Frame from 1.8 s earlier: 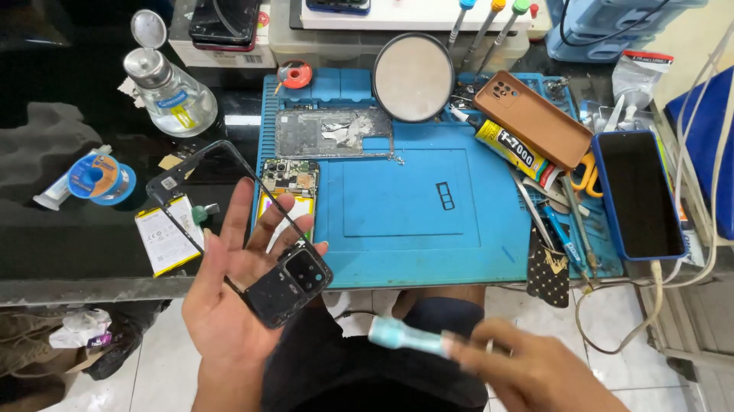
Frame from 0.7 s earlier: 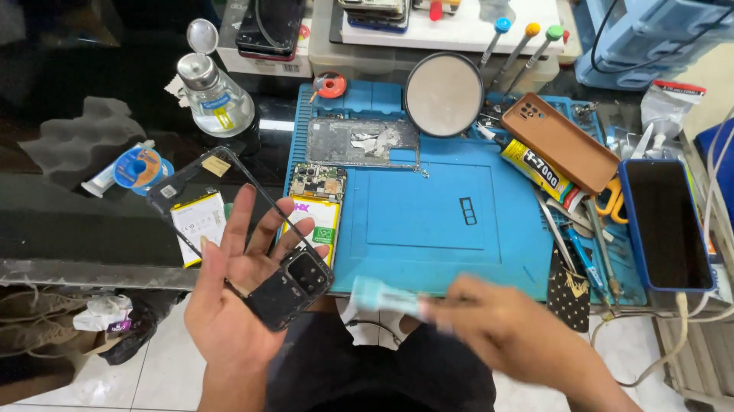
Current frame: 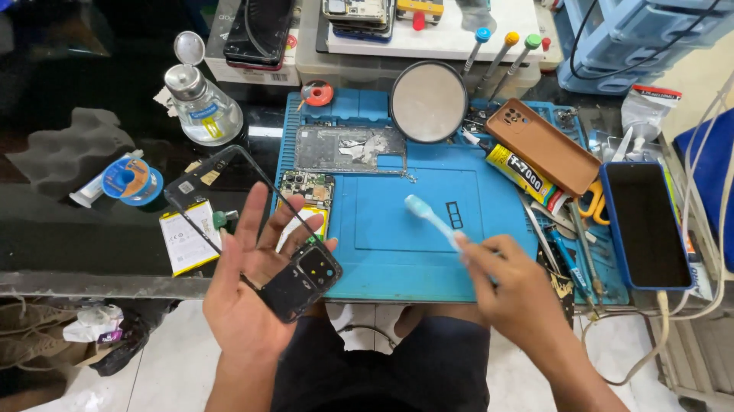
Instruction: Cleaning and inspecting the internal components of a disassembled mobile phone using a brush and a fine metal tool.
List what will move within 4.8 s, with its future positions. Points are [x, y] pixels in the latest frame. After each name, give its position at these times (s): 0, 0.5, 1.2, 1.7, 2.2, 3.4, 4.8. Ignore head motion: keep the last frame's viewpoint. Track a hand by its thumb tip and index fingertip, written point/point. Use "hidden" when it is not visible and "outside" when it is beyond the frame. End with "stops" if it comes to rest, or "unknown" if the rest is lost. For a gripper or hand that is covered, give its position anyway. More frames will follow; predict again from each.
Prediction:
black phone mid-frame: [252, 231] [399, 221] [408, 244] [407, 258] [401, 271] [412, 246] [410, 238]
light blue and white toothbrush: [455, 238] [373, 142] [228, 77] [228, 93] [227, 94] [433, 280] [420, 306]
left hand: [229, 237]/[264, 188] [415, 218]/[408, 180] [359, 199]/[407, 185] [421, 247]/[402, 214] [406, 246]/[391, 221] [407, 313]/[359, 284] [412, 311]/[333, 250]
right hand: [466, 265]/[455, 233] [404, 177]/[378, 130] [264, 99]/[228, 78] [276, 121]/[237, 97] [277, 117]/[234, 95] [459, 303]/[437, 278] [456, 332]/[428, 307]

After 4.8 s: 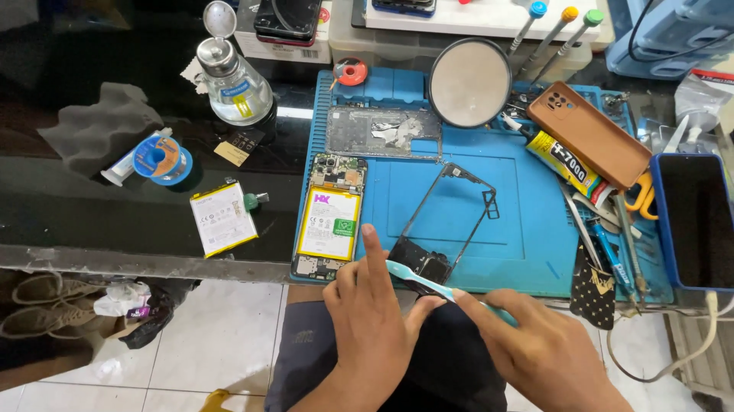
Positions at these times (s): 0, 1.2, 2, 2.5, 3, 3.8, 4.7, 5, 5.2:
black phone mid-frame: [443, 224] [444, 229] [443, 227] [441, 228] [441, 228] [441, 226] [423, 241] [434, 259] [433, 256]
light blue and white toothbrush: [451, 294] [455, 283] [487, 324] [482, 314] [487, 305] [494, 289] [496, 158] [432, 90] [283, 42]
left hand: [440, 299]/[365, 234] [446, 299]/[367, 239] [446, 298]/[412, 253] [435, 297]/[409, 250] [433, 296]/[410, 250] [438, 296]/[413, 251] [425, 304]/[386, 234] [436, 324]/[387, 248] [436, 319]/[389, 249]
right hand: [488, 322]/[461, 296] [494, 315]/[465, 285] [513, 363]/[500, 327] [490, 357]/[489, 323] unknown

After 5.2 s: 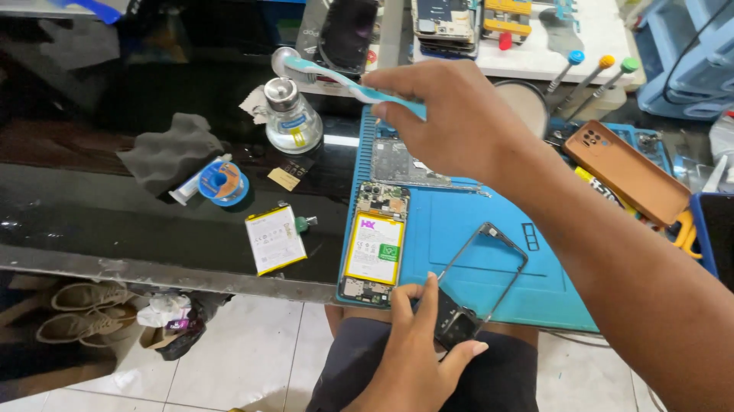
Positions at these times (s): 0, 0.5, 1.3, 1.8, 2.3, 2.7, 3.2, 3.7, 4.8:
black phone mid-frame: [476, 284] [470, 280] [478, 282] [502, 254] [516, 267] [510, 261] [505, 266] [506, 265] [498, 267]
light blue and white toothbrush: [358, 89] [332, 96] [333, 101] [576, 273] [568, 263] [573, 273] [556, 293] [532, 300] [596, 295]
left hand: [480, 347]/[432, 276] [454, 318]/[418, 262] [448, 315]/[438, 285] [461, 282]/[457, 264] [461, 276]/[460, 257] [462, 280]/[463, 251] [475, 280]/[464, 244] [471, 276]/[465, 252] [500, 305]/[469, 256]
right hand: [381, 104]/[367, 79] [352, 107]/[345, 108] [351, 114]/[341, 101] [585, 283]/[589, 269] [585, 263]/[582, 264] [586, 282]/[593, 273] [558, 311]/[572, 297] [542, 326]/[557, 300] [603, 315]/[603, 293]

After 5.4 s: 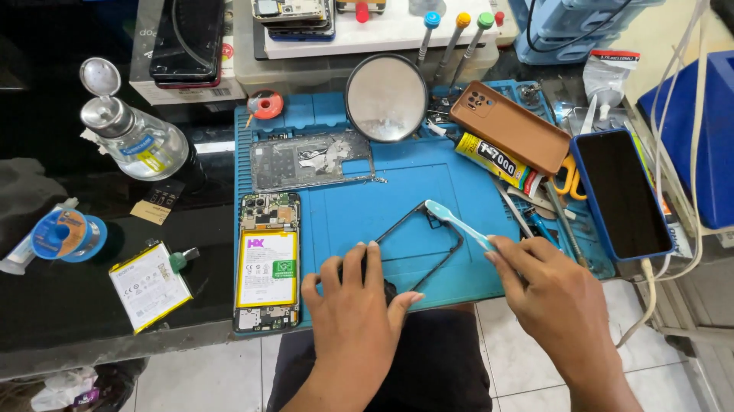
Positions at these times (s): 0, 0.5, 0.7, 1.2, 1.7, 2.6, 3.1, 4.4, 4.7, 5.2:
black phone mid-frame: [401, 254] [399, 260] [400, 259] [399, 262] [399, 260] [399, 258] [401, 259] [406, 263] [441, 296] [432, 353]
light blue and white toothbrush: [483, 241] [472, 233] [495, 256] [477, 236] [485, 243] [503, 286] [493, 269] [561, 308] [531, 259] [541, 264]
left hand: [420, 292]/[371, 248] [459, 257]/[411, 206] [459, 259]/[413, 207] [457, 259]/[412, 207] [458, 260]/[413, 207] [459, 261]/[413, 209] [459, 263]/[412, 210] [462, 259]/[428, 213] [440, 275]/[448, 237] [397, 303]/[421, 286]
right hand: [493, 259]/[490, 239] [487, 251]/[483, 234] [506, 272]/[503, 251] [493, 256]/[490, 239] [499, 265]/[496, 244] [511, 310]/[515, 286] [502, 297]/[507, 273] [562, 330]/[572, 307] [510, 302]/[510, 257] [492, 299]/[487, 267]

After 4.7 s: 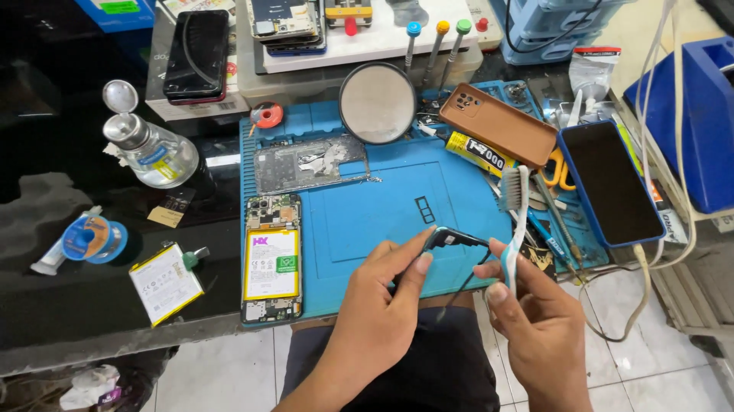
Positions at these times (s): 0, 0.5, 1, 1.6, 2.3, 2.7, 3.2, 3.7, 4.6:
black phone mid-frame: [430, 280] [424, 334] [424, 336] [388, 331] [399, 317] [405, 283] [394, 284] [395, 291] [402, 262]
light blue and white toothbrush: [514, 243] [524, 247] [483, 219] [435, 217] [410, 221] [401, 198] [184, 137] [163, 125] [410, 232]
left hand: [426, 258]/[434, 225] [387, 286]/[411, 271] [381, 332]/[391, 282] [380, 261]/[381, 220] [340, 252]/[352, 243] [346, 249]/[359, 230] [346, 245]/[362, 231] [347, 244]/[363, 235] [348, 244]/[354, 222]
right hand: [495, 283]/[496, 242] [479, 282]/[475, 253] [454, 261]/[446, 237] [415, 268]/[407, 247] [419, 261]/[405, 237] [418, 227]/[406, 188] [227, 146]/[198, 131] [210, 131]/[189, 133] [423, 247]/[411, 234]

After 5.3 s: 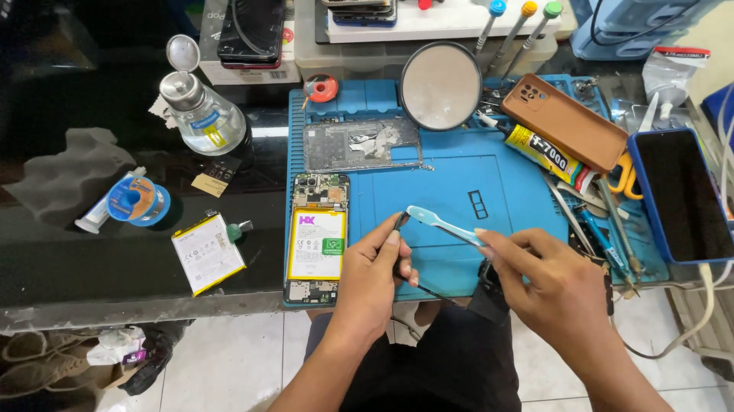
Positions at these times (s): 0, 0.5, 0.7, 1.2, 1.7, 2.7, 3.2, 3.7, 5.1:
black phone mid-frame: [455, 263] [456, 270] [455, 268] [455, 271] [458, 272] [457, 274] [453, 269] [460, 281] [377, 275]
light blue and white toothbrush: [475, 239] [494, 253] [483, 242] [481, 243] [507, 264] [469, 243] [571, 284] [666, 322] [523, 317]
left hand: [399, 235]/[403, 209] [399, 236]/[402, 209] [401, 236]/[405, 210] [402, 237]/[405, 212] [404, 238]/[406, 212] [403, 236]/[412, 222] [398, 237]/[394, 209] [391, 248]/[395, 223] [441, 289]/[452, 270]
right hand: [495, 254]/[482, 234] [514, 261]/[499, 243] [505, 253]/[492, 236] [504, 254]/[489, 239] [522, 272]/[508, 255] [481, 257]/[473, 239] [582, 301]/[582, 278] [624, 352]/[604, 316] [534, 326]/[539, 302]

